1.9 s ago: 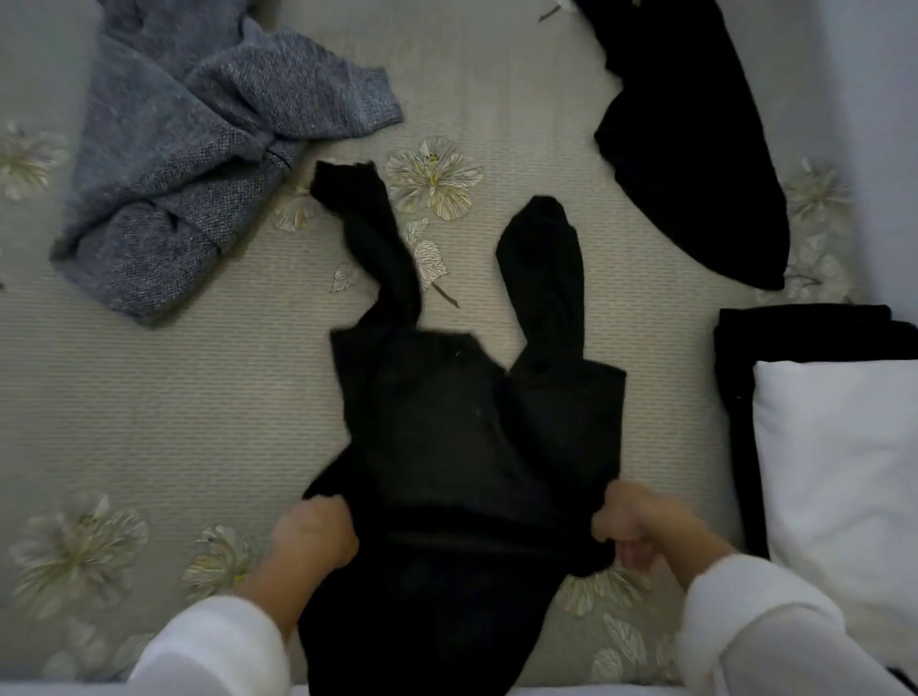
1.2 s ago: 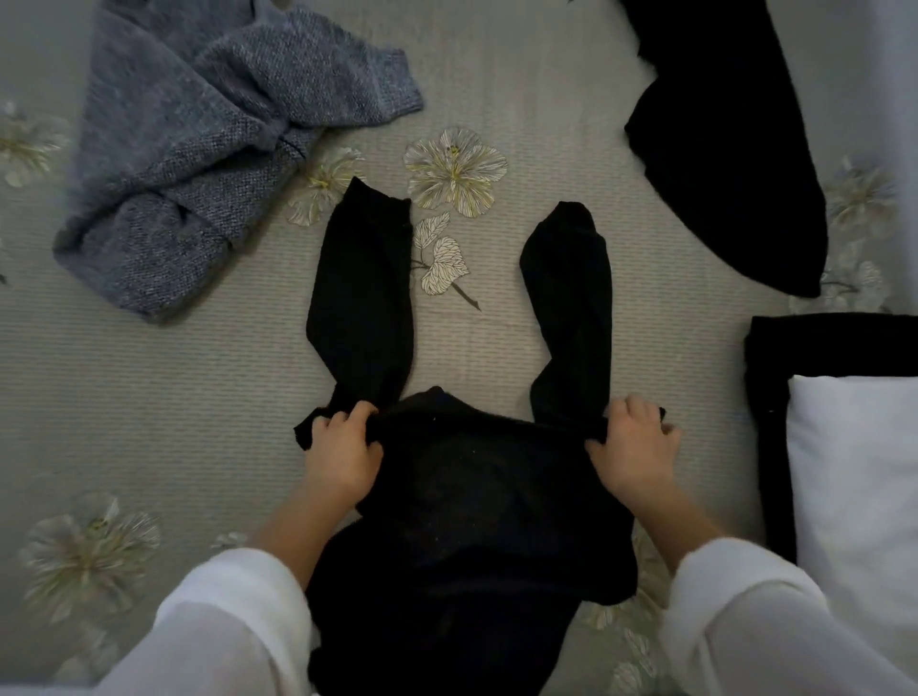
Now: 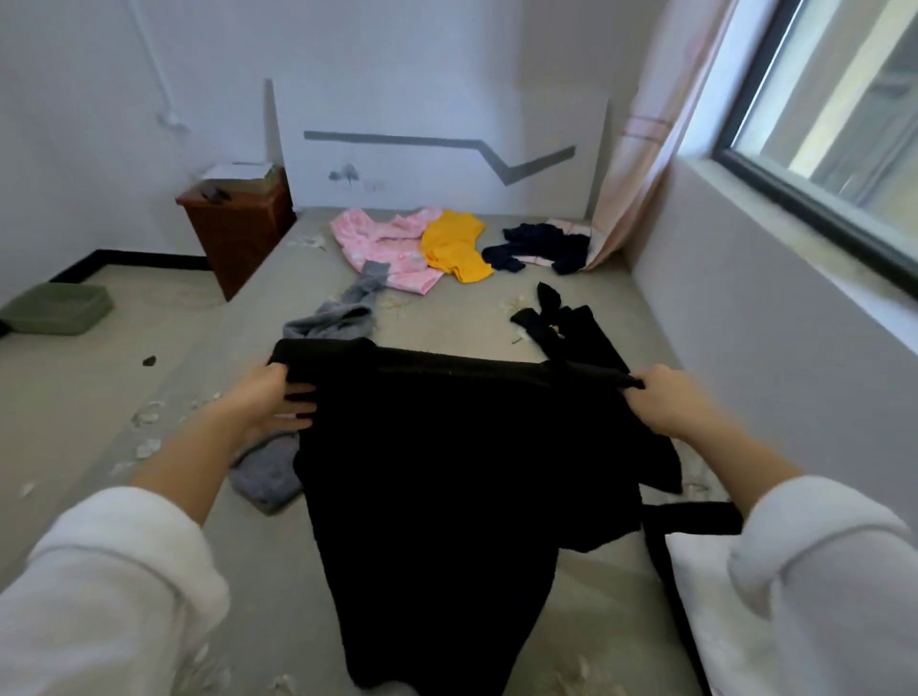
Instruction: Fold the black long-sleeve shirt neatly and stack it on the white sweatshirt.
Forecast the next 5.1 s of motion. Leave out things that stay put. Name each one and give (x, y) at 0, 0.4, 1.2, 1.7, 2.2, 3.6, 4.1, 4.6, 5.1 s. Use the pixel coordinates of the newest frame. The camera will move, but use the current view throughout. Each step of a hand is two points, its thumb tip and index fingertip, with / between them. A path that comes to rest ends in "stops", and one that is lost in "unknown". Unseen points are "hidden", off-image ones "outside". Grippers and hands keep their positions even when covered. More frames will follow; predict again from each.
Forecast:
black long-sleeve crew-neck shirt: (445, 502) (443, 325) (425, 546) (431, 569) (446, 562) (426, 570) (433, 569) (437, 564) (436, 562)
left hand: (291, 361)/(306, 367) (268, 226)/(268, 205) (315, 632)/(306, 597) outside outside/(529, 643) outside (440, 549)/(418, 515) (432, 512)/(440, 509) (396, 514)/(397, 490)
right hand: (623, 385)/(626, 404) (667, 283)/(658, 307) (591, 622)/(578, 601) outside (598, 618)/(632, 597) (462, 606)/(452, 584) (487, 600)/(481, 563) (487, 597)/(483, 564) (499, 560)/(503, 548)

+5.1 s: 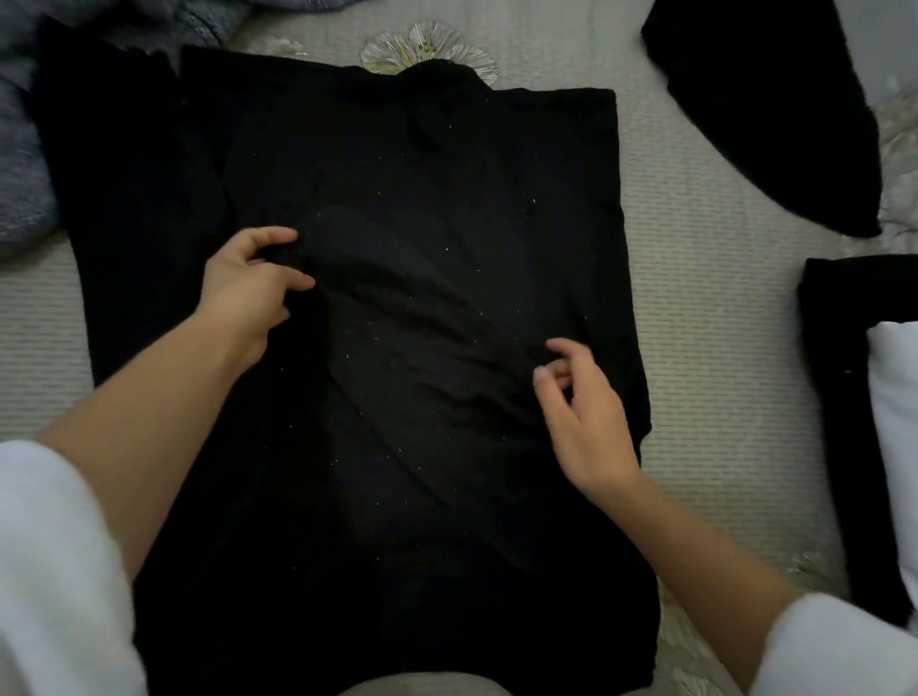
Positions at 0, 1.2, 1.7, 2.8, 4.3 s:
black long-sleeve crew-neck shirt: (402, 373) (382, 382) (334, 379) (362, 393) (410, 389)
left hand: (308, 280)/(303, 226) (116, 308)/(79, 273) outside (232, 572)/(213, 468) (294, 509)/(257, 432)
right hand: (532, 372)/(538, 346) (269, 423)/(275, 346) (251, 428)/(258, 351) (278, 330)/(274, 341) (566, 259)/(554, 204)

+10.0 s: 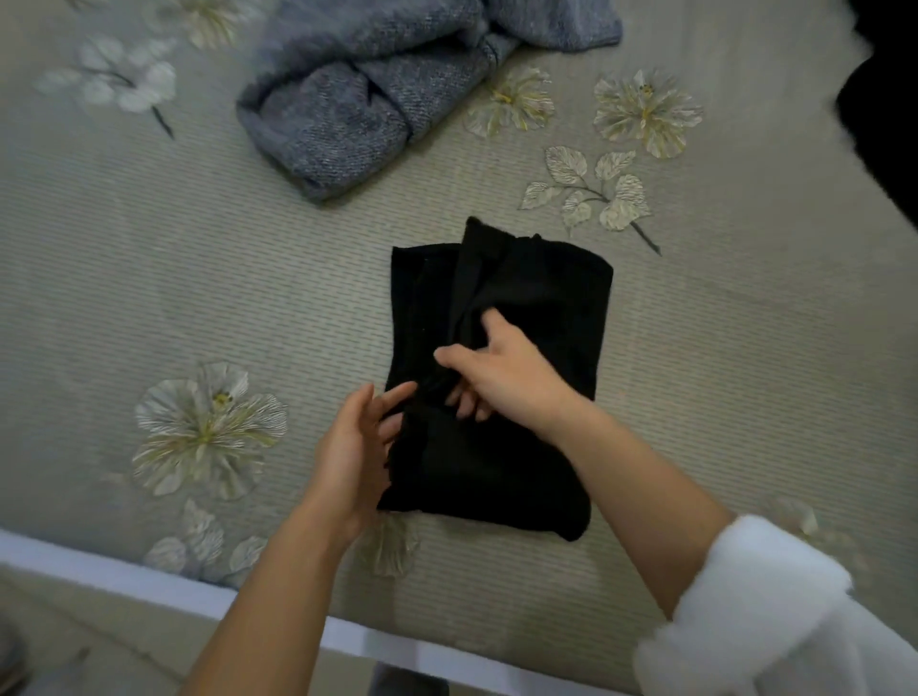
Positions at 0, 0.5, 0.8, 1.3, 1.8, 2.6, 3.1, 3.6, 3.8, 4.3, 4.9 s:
black long-sleeve crew-neck shirt: (495, 380) (505, 384) (502, 385) (488, 398) (444, 455) (450, 455) (456, 449) (469, 462) (564, 499) outside outside
left hand: (374, 385)/(421, 385) (413, 461)/(397, 401) (406, 452)/(364, 406) (368, 401)/(381, 412) (312, 422)/(292, 407) (305, 417)/(293, 380) (252, 426)/(227, 421) (320, 475)/(324, 450) (441, 457)/(447, 433) outside outside
right hand: (436, 351)/(452, 318) (456, 309)/(442, 262) (479, 337)/(495, 277) (452, 425)/(483, 360) (491, 343)/(506, 312) (434, 353)/(438, 312) (510, 329)/(543, 317) (592, 437)/(589, 425) (765, 553)/(756, 518) outside outside

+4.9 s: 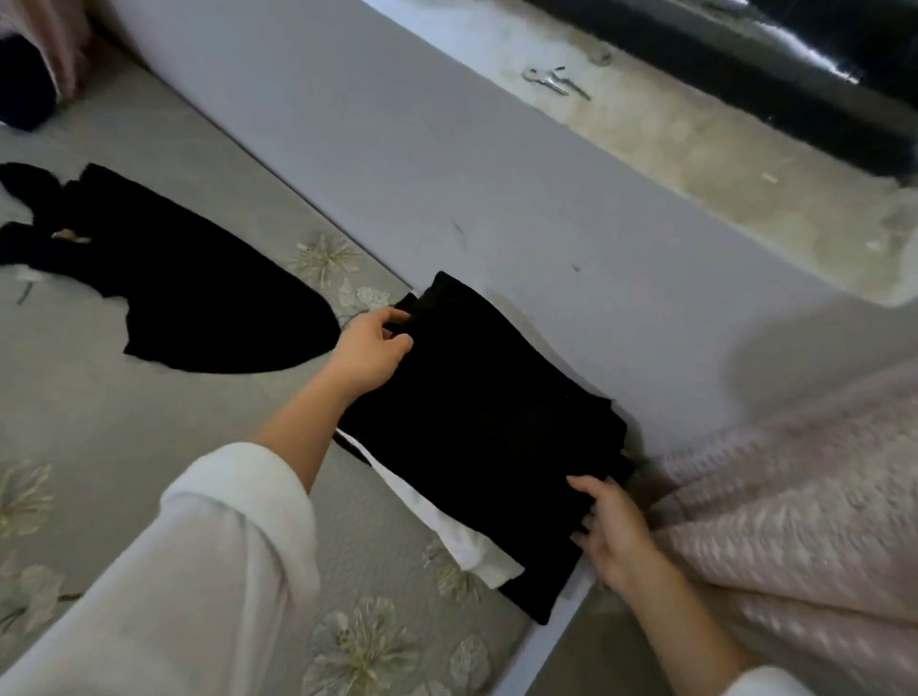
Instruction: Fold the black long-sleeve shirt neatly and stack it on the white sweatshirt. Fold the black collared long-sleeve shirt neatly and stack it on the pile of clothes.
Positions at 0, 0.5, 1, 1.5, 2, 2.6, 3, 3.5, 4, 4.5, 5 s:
black long-sleeve crew-neck shirt: (488, 419) (471, 417) (467, 415) (463, 397) stops
black collared shirt with orange trim: (194, 280) (194, 280) (194, 280) (194, 280) (214, 280) (230, 446) (278, 589) outside outside outside outside
left hand: (406, 338)/(409, 317) (435, 401)/(420, 363) (419, 405)/(404, 367) (219, 496)/(185, 483) (209, 500)/(164, 488) (122, 556)/(148, 541) outside outside outside/(190, 686) outside outside
right hand: (564, 478)/(564, 455) (508, 469)/(556, 417) (487, 469)/(536, 410) (314, 439)/(290, 403) (283, 364)/(262, 318) (268, 589)/(240, 594) outside outside (256, 649)/(250, 604) (272, 613)/(251, 637) (225, 607)/(219, 598)

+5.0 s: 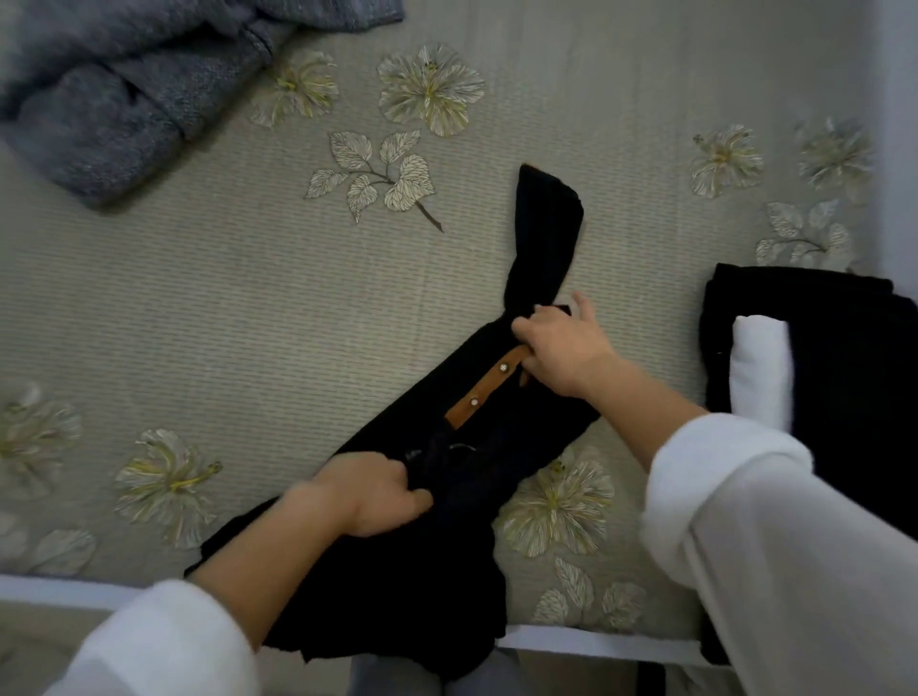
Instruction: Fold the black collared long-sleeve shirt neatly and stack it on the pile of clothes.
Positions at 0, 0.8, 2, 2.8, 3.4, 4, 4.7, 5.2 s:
black collared shirt with orange trim: (438, 502) (420, 495) (691, 161) (20, 214) (291, 265) (456, 263) (479, 178) (436, 349)
left hand: (432, 490)/(395, 505) (426, 391)/(394, 375) unknown
right hand: (524, 351)/(517, 336) (553, 435)/(592, 438) unknown

